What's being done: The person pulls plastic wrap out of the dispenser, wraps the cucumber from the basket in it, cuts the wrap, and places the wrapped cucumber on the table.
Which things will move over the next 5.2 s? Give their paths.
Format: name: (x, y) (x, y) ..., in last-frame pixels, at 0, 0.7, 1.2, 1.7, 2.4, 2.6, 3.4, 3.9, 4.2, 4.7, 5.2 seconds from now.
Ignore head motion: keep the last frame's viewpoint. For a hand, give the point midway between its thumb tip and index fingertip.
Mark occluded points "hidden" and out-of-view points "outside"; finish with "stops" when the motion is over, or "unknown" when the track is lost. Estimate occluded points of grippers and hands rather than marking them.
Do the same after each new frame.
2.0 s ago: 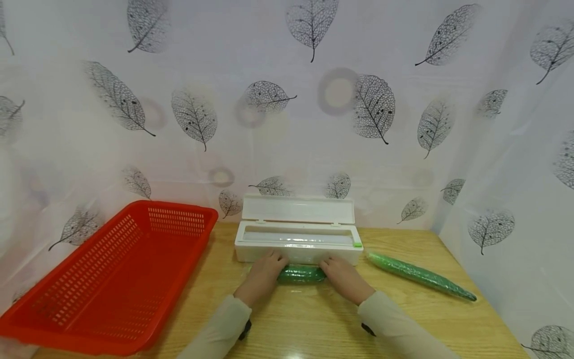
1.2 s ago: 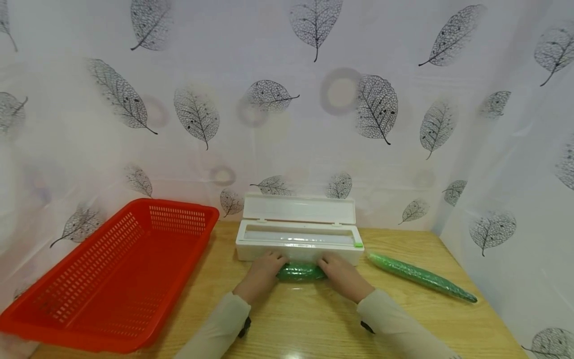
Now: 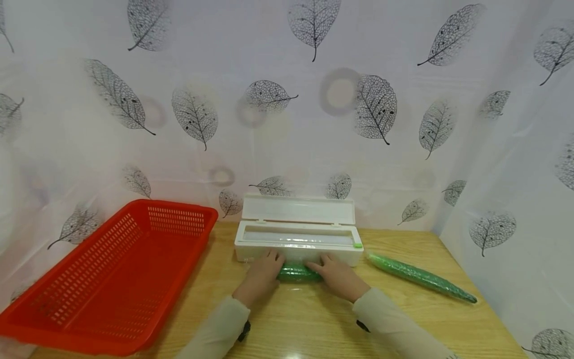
left hand: (280, 271) (281, 270) (281, 272) (281, 271) (277, 272) (277, 273) (305, 264) (341, 248) (349, 247) (355, 245) (352, 243)
right hand: (312, 273) (320, 270) (319, 270) (320, 269) (330, 271) (336, 266) (349, 250) stops

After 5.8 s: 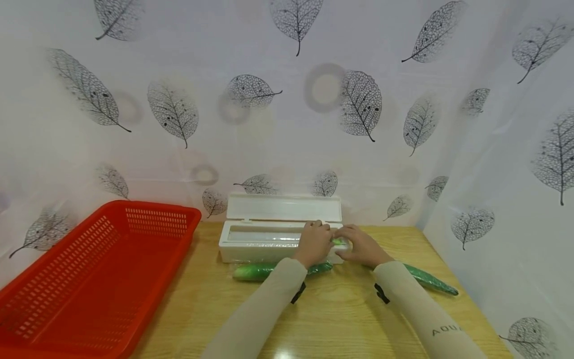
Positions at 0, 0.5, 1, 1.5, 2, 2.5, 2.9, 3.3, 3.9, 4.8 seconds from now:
small green slide cutter: (337, 241) (313, 242) (307, 242) (288, 242) (273, 242) (243, 241) (241, 245) hidden hidden hidden
left hand: (333, 241) (310, 242) (305, 240) (287, 241) (270, 242) (242, 241) (241, 239) (238, 239) (234, 237) (259, 249)

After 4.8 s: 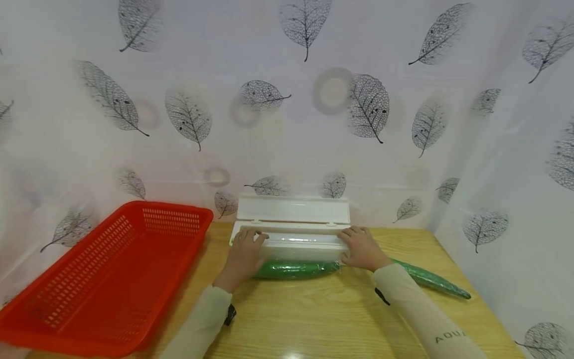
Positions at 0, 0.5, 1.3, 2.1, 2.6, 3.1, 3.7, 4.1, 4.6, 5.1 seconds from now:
cucumber in plastic wrap: (292, 270) (294, 271) (297, 298) (298, 299) (296, 296) (296, 292) (296, 289) (295, 291) stops
left hand: (268, 249) (284, 269) (282, 301) (282, 301) (275, 298) (276, 293) (275, 287) (276, 288) (274, 299) (274, 294)
right hand: (340, 244) (339, 244) (346, 249) (321, 301) (320, 300) (319, 296) (314, 291) (315, 293) (315, 303) (317, 296)

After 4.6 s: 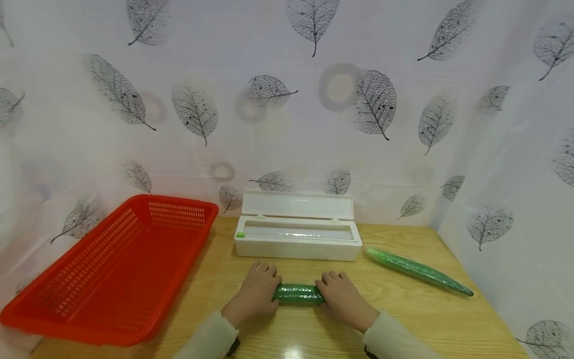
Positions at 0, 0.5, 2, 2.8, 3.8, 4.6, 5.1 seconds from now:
cucumber in plastic wrap: (299, 294) (299, 290) (296, 280) stops
left hand: (278, 294) (279, 288) (278, 279) (274, 274) (273, 284) (272, 276) (270, 276)
right hand: (319, 298) (321, 291) (318, 280) (318, 273) (331, 280) stops

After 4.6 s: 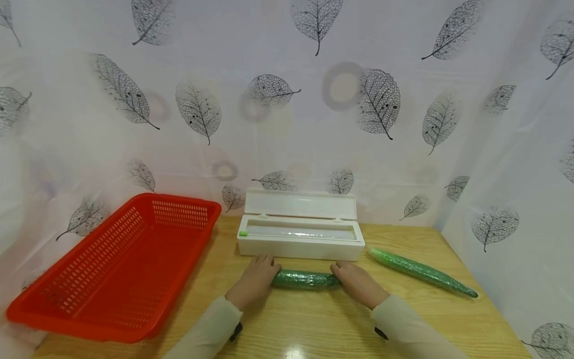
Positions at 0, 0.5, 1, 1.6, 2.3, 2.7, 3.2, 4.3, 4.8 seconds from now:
left hand: (274, 276) (272, 276) (272, 274) (274, 271) (273, 275) (273, 280) (275, 275) (256, 267) (251, 271)

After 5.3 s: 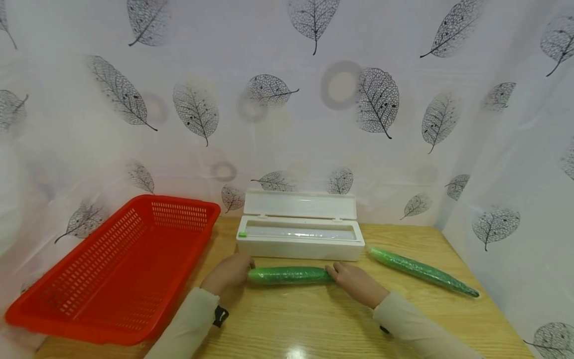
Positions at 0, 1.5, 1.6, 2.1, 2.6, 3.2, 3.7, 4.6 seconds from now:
left hand: (251, 273) (259, 271) (262, 263) (263, 263) (259, 275) (258, 283) stops

